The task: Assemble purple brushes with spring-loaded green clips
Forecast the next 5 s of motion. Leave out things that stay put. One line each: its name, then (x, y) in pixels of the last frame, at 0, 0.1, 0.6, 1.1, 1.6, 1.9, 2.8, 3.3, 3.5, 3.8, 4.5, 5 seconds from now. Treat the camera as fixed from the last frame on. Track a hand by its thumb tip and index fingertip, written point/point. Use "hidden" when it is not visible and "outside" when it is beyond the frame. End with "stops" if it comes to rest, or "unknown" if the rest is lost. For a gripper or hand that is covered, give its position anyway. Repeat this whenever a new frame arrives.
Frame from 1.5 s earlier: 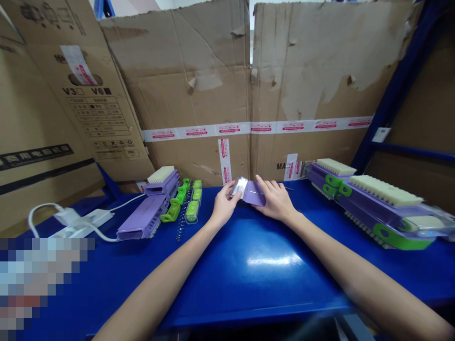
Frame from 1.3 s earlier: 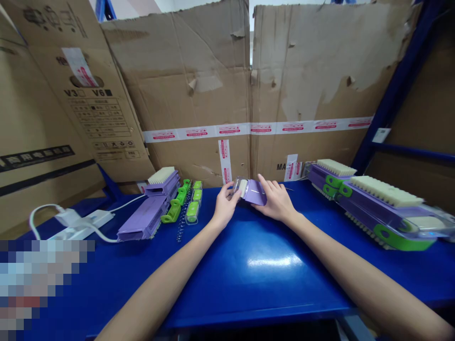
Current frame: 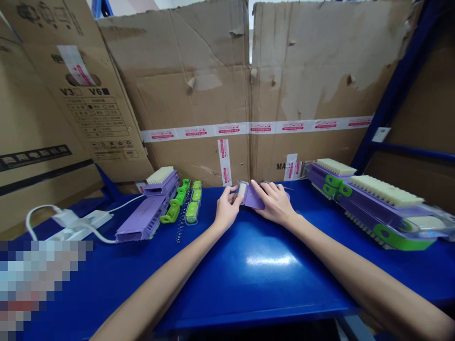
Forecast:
purple brush with green end: (252, 196) (252, 195) (250, 195) (249, 195) (253, 194) (253, 194) (230, 187) (227, 187) (226, 187) (225, 182) (214, 182) (214, 182)
clear plastic cap: (241, 191) (241, 191) (239, 191) (234, 194) (236, 196) (241, 204) (235, 201) (229, 200) (228, 200) hidden hidden hidden
left hand: (245, 194)/(239, 189) (245, 194)/(239, 189) (245, 192)/(239, 186) (244, 195)/(232, 184) (248, 201)/(235, 185) (255, 205)/(234, 185) (247, 202)/(223, 193) (235, 190)/(215, 189) (227, 187)/(213, 186) (234, 204)/(235, 187) (228, 197)/(224, 185) (228, 194)/(215, 190)
right hand: (253, 204)/(251, 180) (253, 204)/(251, 180) (250, 204)/(250, 178) (251, 206)/(252, 179) (261, 191)/(263, 178) (265, 186)/(266, 177) (260, 193)/(259, 180) (259, 194)/(259, 180) (259, 194)/(257, 181) stops

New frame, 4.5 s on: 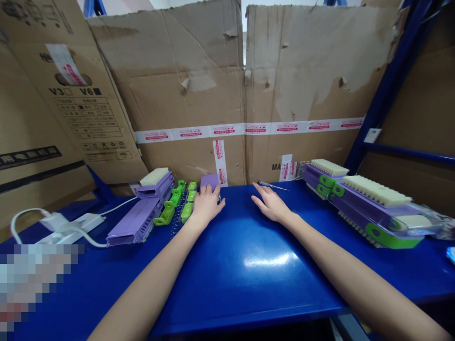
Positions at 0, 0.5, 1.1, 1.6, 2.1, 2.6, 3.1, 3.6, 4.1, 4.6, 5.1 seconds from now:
purple brush with green end: (210, 183) (210, 183) (237, 189) (241, 181) stops
purple brush body: (134, 221) (134, 221) (134, 221) (134, 221) (134, 221) (143, 215) (137, 221) (142, 211) (246, 200) (245, 198) (243, 198)
left hand: (223, 198)/(220, 186) (224, 195)/(210, 191) (227, 196)/(230, 185) (233, 185)/(233, 182) (231, 185)/(227, 181) (154, 209)/(132, 198) (137, 219)/(118, 210) (151, 209)/(132, 194) (241, 210)/(239, 191) (239, 208)/(240, 193) (221, 195)/(217, 190)
right hand: (253, 197)/(252, 184) (253, 197)/(252, 184) (254, 195)/(253, 183) (258, 196)/(256, 184) (259, 197)/(257, 185) (259, 198)/(258, 186) (258, 198)/(257, 186) (258, 195)/(255, 185) (266, 186)/(262, 180) (254, 196)/(253, 184) (254, 198)/(252, 183)

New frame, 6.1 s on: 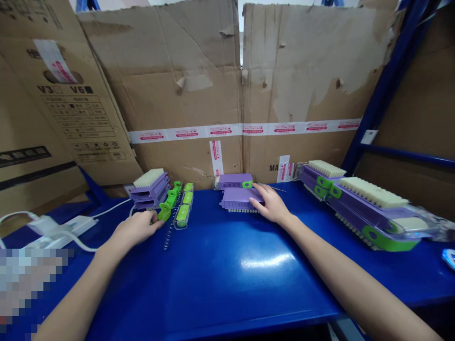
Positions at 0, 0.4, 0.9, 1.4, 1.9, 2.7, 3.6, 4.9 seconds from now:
purple brush body: (240, 199) (240, 198) (240, 199) (266, 196) (265, 194) (264, 194) (262, 193) (258, 197)
green U-shaped clip: (163, 216) (161, 216) (158, 217) (158, 217) (158, 217) (159, 223) (222, 209) (216, 212)
small green brush insert in clear cover: (183, 216) (183, 216) (185, 221) (227, 214) (234, 201) (230, 203) stops
metal coil spring: (168, 236) (168, 236) (182, 224) (194, 213) (205, 204) (210, 198) stops
left hand: (164, 219)/(155, 225) (184, 208)/(170, 205) (189, 222)/(183, 220) (222, 221)/(228, 209) (229, 206)/(236, 197) (146, 236)/(151, 223) (226, 214)/(220, 208) (231, 188)/(226, 184)
right hand: (251, 199)/(249, 185) (251, 199)/(250, 185) (251, 199)/(250, 184) (273, 191)/(273, 182) (274, 188)/(274, 181) (268, 188)/(268, 179) (264, 191)/(265, 183) (265, 190)/(262, 185)

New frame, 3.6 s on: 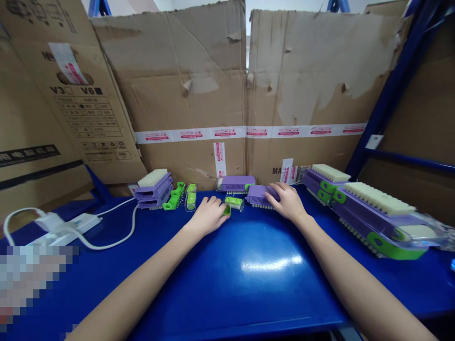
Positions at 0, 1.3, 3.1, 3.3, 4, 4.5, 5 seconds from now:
purple brush with green end: (237, 184) (241, 185) hidden (133, 231) stops
clear plastic cap: (220, 184) hidden hidden (114, 258) (112, 253) stops
purple brush body: (264, 196) (261, 200) (260, 200) (260, 200) (260, 200) (256, 194) (250, 189)
left hand: (229, 215)/(223, 210) (234, 190)/(228, 186) unknown
right hand: (267, 194)/(268, 186) (268, 193)/(266, 188) (267, 193)/(265, 188) (267, 193)/(265, 188) (267, 193)/(265, 188) (262, 192)/(263, 186) (254, 188)/(256, 183)

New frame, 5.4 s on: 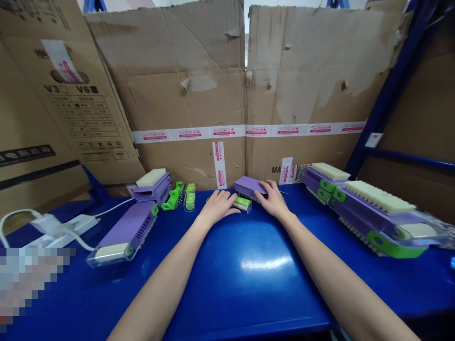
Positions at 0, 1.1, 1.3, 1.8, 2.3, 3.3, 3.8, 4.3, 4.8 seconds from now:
green U-shaped clip: hidden (221, 196) (214, 190) (229, 200) (229, 200) (238, 187) (263, 175) (266, 179) (277, 173)
small green brush insert in clear cover: (242, 204) (242, 204) (242, 204) (242, 204) (242, 204) (242, 204) (245, 202) (228, 197) (228, 194)
left hand: (240, 211)/(236, 196) (228, 197)/(218, 193) (221, 187)/(215, 188) (233, 196)/(226, 193) (238, 214)/(234, 189) (246, 191)/(248, 192) (248, 209)/(250, 204) (226, 202)/(226, 196) (226, 202)/(229, 188)
right hand: (256, 191)/(258, 182) (263, 184)/(266, 180) (268, 181)/(266, 183) (268, 180)/(267, 184) (265, 183)/(267, 183) (239, 189)/(241, 175) (258, 181)/(265, 173) (261, 184)/(266, 180) (271, 176)/(278, 177)

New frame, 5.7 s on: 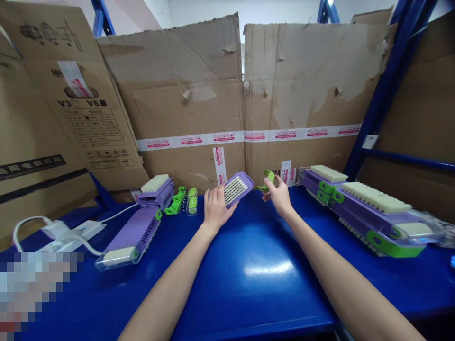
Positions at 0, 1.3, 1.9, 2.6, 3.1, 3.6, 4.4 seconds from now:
purple brush body: (235, 189) (239, 200) (230, 195) (240, 194) (252, 192) (257, 196) (254, 190)
green U-shaped clip: (267, 182) (247, 190) (233, 187) (222, 183) (235, 190) (238, 188) (243, 185)
left hand: (235, 199)/(225, 184) (247, 206)/(240, 187) (242, 196)/(225, 179) (230, 183)/(216, 179) (241, 194)/(230, 180) (244, 207)/(233, 181) (227, 203)/(224, 199)
right hand: (264, 178)/(269, 174) (249, 193)/(246, 181) (245, 195)/(247, 178) (252, 186)/(245, 188) (262, 185)/(255, 187) (264, 186)/(262, 188) (253, 193)/(254, 184)

